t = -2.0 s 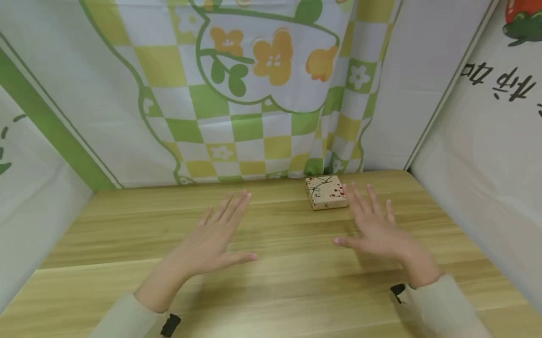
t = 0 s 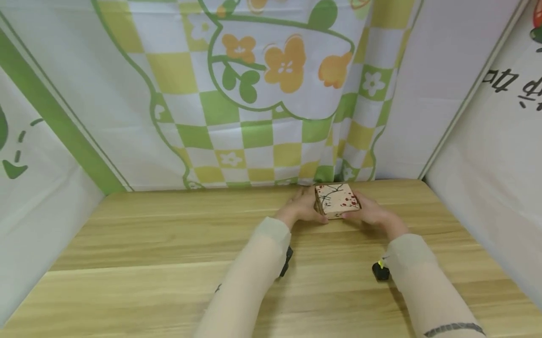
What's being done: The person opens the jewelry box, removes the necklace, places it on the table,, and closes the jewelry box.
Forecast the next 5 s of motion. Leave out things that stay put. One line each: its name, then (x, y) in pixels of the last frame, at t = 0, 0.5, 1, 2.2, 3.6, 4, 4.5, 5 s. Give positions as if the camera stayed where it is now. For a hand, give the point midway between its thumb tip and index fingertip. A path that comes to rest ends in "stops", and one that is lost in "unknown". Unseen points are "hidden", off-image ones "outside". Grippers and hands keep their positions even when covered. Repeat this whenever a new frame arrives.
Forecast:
floral jewelry box lid: (337, 200) (335, 202) (328, 201) (292, 209) (283, 242) (283, 240) (278, 243) (277, 243)
left hand: (313, 200) (311, 203) (305, 202) (266, 211) (255, 243) (254, 241) stops
right hand: (335, 201) (334, 203) (329, 202) (295, 209) (289, 234) (287, 236) (281, 237) (277, 243)

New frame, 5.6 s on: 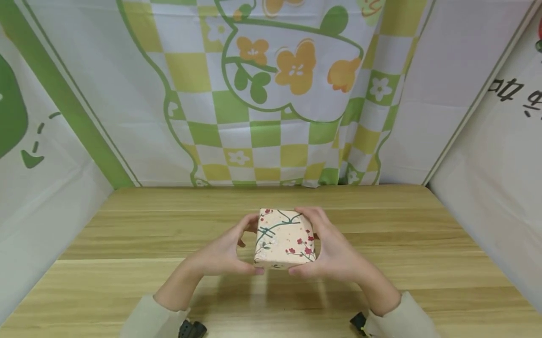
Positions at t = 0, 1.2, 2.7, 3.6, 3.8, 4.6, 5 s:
floral jewelry box lid: (285, 238) (285, 233) (287, 202) (338, 200) (350, 205) (379, 241) (384, 249)
cream jewelry box base: hidden hidden (273, 229) (276, 222) stops
black foam insert: hidden hidden (267, 230) (275, 222) stops
left hand: (258, 240) (260, 239) (253, 223) (250, 223) stops
right hand: (284, 237) (284, 235) (290, 206) (337, 203) (348, 207) (376, 239) (379, 246)

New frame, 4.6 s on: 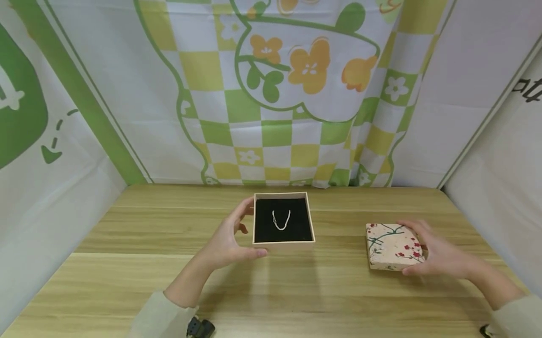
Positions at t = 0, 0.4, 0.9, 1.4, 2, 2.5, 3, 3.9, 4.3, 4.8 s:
floral jewelry box lid: (394, 246) (398, 255) stops
cream jewelry box base: (284, 220) (286, 219) (285, 225) (286, 226) (292, 227) (293, 233) (298, 237) stops
black foam insert: (283, 221) (285, 220) (284, 226) (285, 227) (291, 228) (291, 233) (296, 237) (300, 236) stops
silver chain necklace: (281, 222) (283, 221) (284, 227) (283, 228) (289, 229) (290, 234) (294, 238) (302, 240) stops
left hand: (258, 221) (258, 219) (258, 225) (258, 226) (265, 228) (270, 234) (274, 239) stops
right hand: (389, 243) (391, 250) (393, 254) (356, 218) (297, 216) (299, 221) (302, 227) (304, 218) (308, 207) (307, 210)

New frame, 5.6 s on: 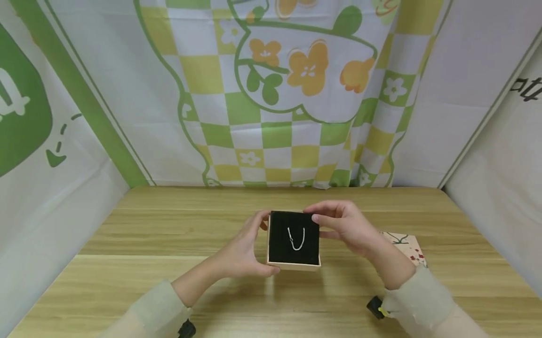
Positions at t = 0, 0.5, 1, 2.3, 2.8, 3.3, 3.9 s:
cream jewelry box base: (294, 243) (295, 248) (293, 253) (275, 260) (271, 261) (263, 265) (262, 269)
black foam insert: (294, 238) (295, 242) (295, 236) (307, 219) (319, 209) (319, 214) (313, 229)
silver chain necklace: (296, 239) (296, 243) (297, 237) (308, 221) (322, 211) (322, 216) (314, 231)
left hand: (270, 239) (270, 243) (268, 247) (254, 254) (251, 257) (244, 260) (257, 235)
right hand: (299, 214) (301, 216) (303, 212) (316, 194) (330, 186) (330, 191) (323, 201)

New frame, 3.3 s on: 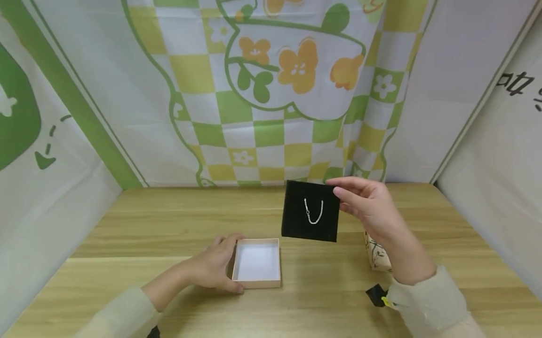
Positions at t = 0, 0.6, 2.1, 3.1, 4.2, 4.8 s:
black foam insert: (311, 210) (305, 225) (303, 231) (300, 230) (302, 233) (304, 239)
silver chain necklace: (313, 212) (306, 227) (303, 233) (299, 232) (304, 227) (305, 224)
left hand: (238, 259) (250, 233) (276, 227) (278, 227) (279, 228) (277, 236)
right hand: (321, 187) (314, 198) (317, 204) (296, 236) (303, 229) (303, 224)

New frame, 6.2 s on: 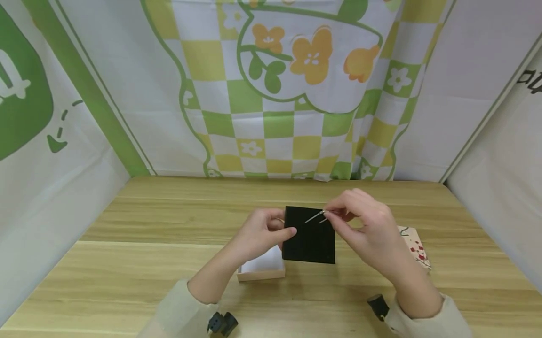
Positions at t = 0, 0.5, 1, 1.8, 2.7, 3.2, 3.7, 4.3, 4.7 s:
black foam insert: (309, 235) (308, 234) (307, 235) (306, 236) (304, 237) (302, 237) (300, 237) (296, 234) (296, 233)
silver chain necklace: (318, 217) (323, 214) (330, 212) (341, 207) (349, 204) (350, 203) (353, 202) (351, 197) (350, 183)
left hand: (289, 228) (283, 229) (284, 229) (283, 229) (282, 229) (281, 232) (278, 232) (270, 230) (274, 224)
right hand: (317, 213) (329, 207) (339, 199) (357, 189) (376, 181) (381, 178) (389, 175) (389, 167) (386, 141)

